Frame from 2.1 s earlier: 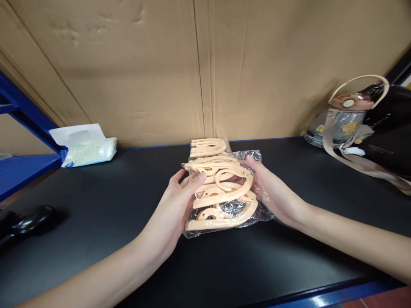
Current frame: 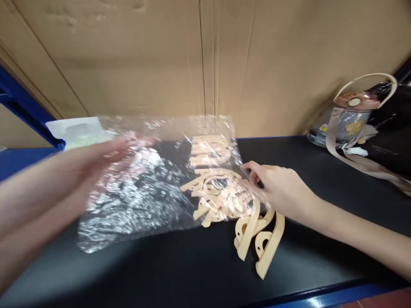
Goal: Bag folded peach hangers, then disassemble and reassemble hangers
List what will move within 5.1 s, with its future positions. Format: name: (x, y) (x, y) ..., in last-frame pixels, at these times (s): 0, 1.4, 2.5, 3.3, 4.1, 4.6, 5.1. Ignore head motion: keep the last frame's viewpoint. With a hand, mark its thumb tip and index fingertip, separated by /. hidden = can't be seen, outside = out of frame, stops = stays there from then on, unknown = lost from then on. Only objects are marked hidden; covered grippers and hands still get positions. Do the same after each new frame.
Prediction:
clear plastic bag: (154, 182) (290, 153) (290, 149) (297, 145) stops
clear plastic bag: (212, 151) (212, 151) (212, 151) (221, 150) (221, 136) (161, 168) (216, 184)
bunch of folded peach hangers: (236, 210) (234, 207) (225, 202) (228, 223) stops
bunch of folded peach hangers: (210, 151) (210, 151) (210, 151) (210, 150) (218, 137) (229, 175) (226, 176)
left hand: (151, 146)/(164, 149) (282, 295)/(291, 241) (244, 275)/(255, 245) (203, 140)/(205, 144) (208, 131)/(206, 121) (155, 138)/(161, 132) unknown
right hand: (245, 176)/(245, 170) (272, 130)/(272, 131) (296, 142)/(297, 146) (228, 142)/(231, 147) (232, 128)/(228, 132) (236, 159)/(237, 156) (250, 137)/(253, 150)

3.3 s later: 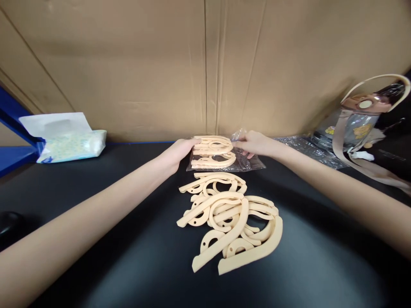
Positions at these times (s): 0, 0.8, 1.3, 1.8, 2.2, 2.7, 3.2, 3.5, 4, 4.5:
clear plastic bag: (225, 153) (227, 139) (157, 178) (227, 201) hidden (367, 168) (322, 147) (304, 153) (301, 156) (304, 160)
bunch of folded peach hangers: (213, 152) (222, 139) (239, 185) (236, 187) (236, 187) (236, 187) (236, 187) (236, 187) (236, 187) (231, 188)
left hand: (204, 142)/(206, 146) (210, 131)/(208, 120) (151, 140)/(158, 133) unknown
right hand: (231, 143)/(234, 150) (237, 129)/(232, 133) (243, 165)/(244, 161) (259, 141)/(261, 154) (254, 145)/(262, 156) (291, 119)/(289, 126) (279, 131)/(275, 137) (276, 131)/(267, 128) (273, 151)/(274, 136) unknown

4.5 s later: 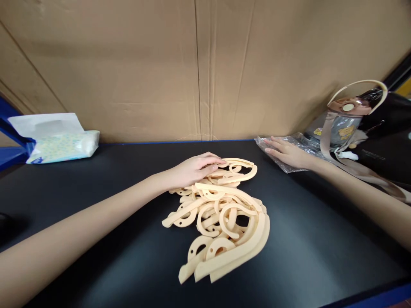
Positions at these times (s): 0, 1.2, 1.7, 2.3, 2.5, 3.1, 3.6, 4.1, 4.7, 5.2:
bunch of folded peach hangers: (220, 187) (203, 200) stops
peach hanger end piece: hidden (201, 142) (209, 145) (158, 154) stops
peach hanger arm piece: hidden (229, 118) (226, 133) (245, 118) (241, 108) (219, 128) (228, 132) (251, 157) (242, 148) (242, 148)
peach hanger hook: hidden (252, 149) (252, 163) (291, 134) (280, 127) (200, 157) (195, 158) (188, 143) (200, 139) (214, 133)
peach hanger arm piece: hidden (265, 164) (273, 183) (247, 159) (219, 148) (180, 169) (171, 169) (204, 145) (222, 119) (234, 129)
peach hanger end piece: hidden (256, 170) (264, 187) (247, 177) (206, 169) (186, 173) (175, 172) (209, 161) (252, 161) (286, 164)
left hand: (219, 167)/(227, 165) (213, 126)/(216, 130) (214, 138)/(218, 142) (171, 145)/(165, 146) (177, 137)/(173, 140) (210, 142)/(212, 147) (210, 151)/(206, 159) (193, 124)/(198, 131) (202, 129)/(209, 138) (212, 134)/(215, 144)

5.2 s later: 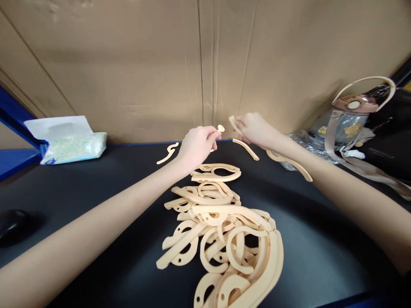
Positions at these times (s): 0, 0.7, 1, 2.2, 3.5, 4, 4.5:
peach hanger hook: (218, 133) (207, 147) stops
peach hanger arm piece: (238, 128) (234, 117) (223, 127) (248, 144) hidden hidden (253, 147)
peach hanger end piece: (290, 163) (196, 138) (187, 145) (166, 152) hidden hidden hidden
peach hanger end piece: hidden hidden hidden hidden (206, 136) (190, 133) (211, 135)
peach hanger arm piece: hidden hidden hidden hidden (214, 130) (220, 119) (226, 126)
peach folding hanger: (216, 173) (216, 173) (216, 173) (216, 173) (218, 147) (249, 159) (278, 175)
left hand: (216, 133)/(219, 143) (199, 109)/(208, 136) (204, 133)/(208, 134) (172, 145)/(169, 145) (211, 132)/(214, 139) (207, 122)/(210, 127) (218, 128)/(219, 137)
right hand: (236, 126)/(234, 136) (249, 110)/(250, 110) (229, 129)/(230, 126) (241, 137)/(243, 140) (223, 137)/(222, 137) (229, 121)/(223, 124) (231, 126)/(228, 128)

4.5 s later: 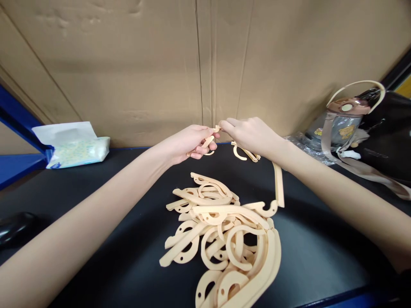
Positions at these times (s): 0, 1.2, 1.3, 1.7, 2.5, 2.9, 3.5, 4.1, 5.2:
peach hanger end piece: (209, 140) (172, 154) (174, 157) stops
peach hanger arm piece: (225, 129) (253, 122) (253, 120) (252, 115) (213, 111) (214, 100) (221, 131) (220, 142) (246, 141)
peach folding hanger: (275, 175) (301, 164) (299, 169) (293, 195) (189, 158) (187, 159) (152, 189) (147, 205) (158, 170)
left hand: (217, 131)/(218, 140) (179, 148)/(172, 146) (184, 141)/(178, 140) (250, 132)/(258, 150) (199, 107)/(201, 112) (207, 108)/(206, 111) (207, 135)/(211, 137) (207, 152)/(215, 162) (190, 130)/(170, 128)
right hand: (229, 130)/(226, 132) (252, 121)/(248, 125) unknown

